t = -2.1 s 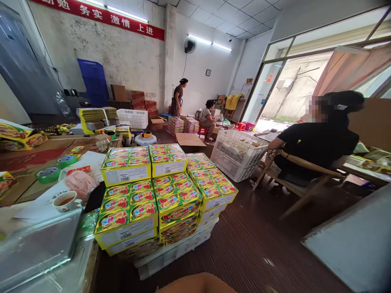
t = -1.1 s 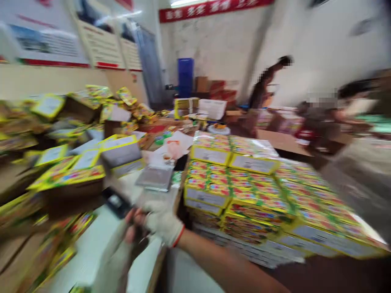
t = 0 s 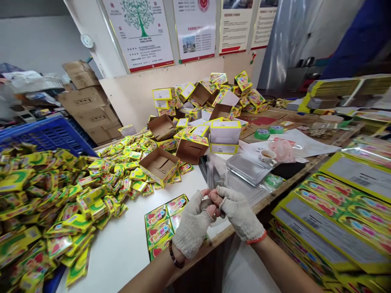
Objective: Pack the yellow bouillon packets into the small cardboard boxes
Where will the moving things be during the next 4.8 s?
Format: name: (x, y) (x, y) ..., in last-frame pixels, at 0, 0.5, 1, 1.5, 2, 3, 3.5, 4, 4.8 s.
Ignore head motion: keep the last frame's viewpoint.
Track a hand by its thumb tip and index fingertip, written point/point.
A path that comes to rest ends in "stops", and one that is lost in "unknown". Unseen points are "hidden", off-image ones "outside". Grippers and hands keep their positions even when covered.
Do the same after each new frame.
filled yellow box of packets: (165, 226) (165, 226) (165, 226) (165, 226) (174, 230) stops
clear plastic wrap sheet: (217, 179) (210, 179) (186, 190) (165, 200) (175, 229) stops
black tape dispenser: (209, 169) (209, 169) (212, 177) (208, 172) stops
left hand: (220, 205)/(213, 191) (206, 202)/(204, 193) (207, 152)/(201, 148) (145, 196)/(146, 200) (147, 214)/(150, 220) (197, 221)/(191, 203) (196, 221)/(191, 202) (197, 222)/(191, 202) (200, 224)/(190, 201)
right hand: (209, 193)/(207, 199) (198, 194)/(201, 204) unknown

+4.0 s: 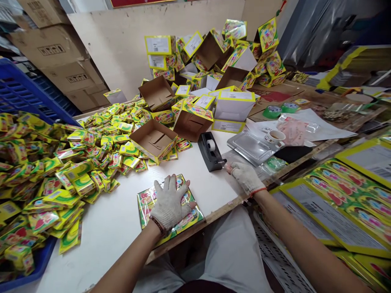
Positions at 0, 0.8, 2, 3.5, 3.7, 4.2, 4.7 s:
filled yellow box of packets: (169, 208) (169, 210) (170, 206) (169, 189) stops
clear plastic wrap sheet: (169, 208) (170, 210) (170, 206) (170, 189) stops
left hand: (194, 202)/(188, 182) (197, 204)/(188, 180) (194, 213)/(199, 196) (167, 221)/(174, 222) (166, 223)/(173, 223) (179, 216)/(178, 213) (178, 209)/(178, 206)
right hand: (226, 166)/(228, 172) (199, 194)/(205, 192) (190, 203)/(192, 200) (211, 186)/(215, 192) (187, 210)/(192, 220) (179, 214)/(187, 220) (190, 199)/(191, 210)

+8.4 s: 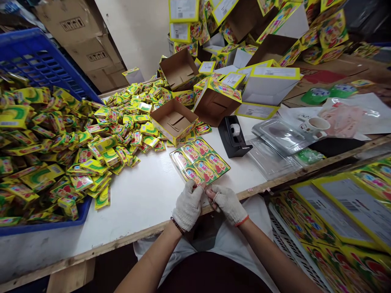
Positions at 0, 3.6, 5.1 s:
open small cardboard box: (174, 121) (174, 121) (208, 167)
left hand: (198, 195)/(205, 184) (213, 213)/(216, 206) (202, 123)/(194, 116)
right hand: (204, 191)/(209, 198) (231, 138)/(219, 132) (226, 168)/(212, 159)

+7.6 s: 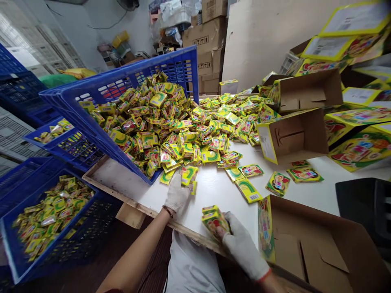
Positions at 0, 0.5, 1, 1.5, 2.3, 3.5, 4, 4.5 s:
open small cardboard box: (315, 248) (315, 248) (315, 248) (315, 248) (315, 248) (315, 248) (315, 248) (323, 245)
handful of yellow bouillon packets: (215, 223) (229, 211) (237, 219) (218, 218) (218, 225) (215, 226) (326, 264) (310, 269)
left hand: (192, 184)/(188, 174) (210, 207)/(205, 192) (219, 211)/(225, 215) (209, 205)/(213, 206) (210, 204)/(211, 196) (213, 192)/(219, 195) (249, 213)/(254, 209) (281, 233)/(266, 213)
right hand: (216, 226)/(214, 219) (238, 205)/(226, 200) (247, 218)/(232, 205) (225, 233)/(218, 219) (224, 238)/(216, 223) (211, 238)/(214, 206) (321, 270)/(294, 234) (308, 267)/(285, 247)

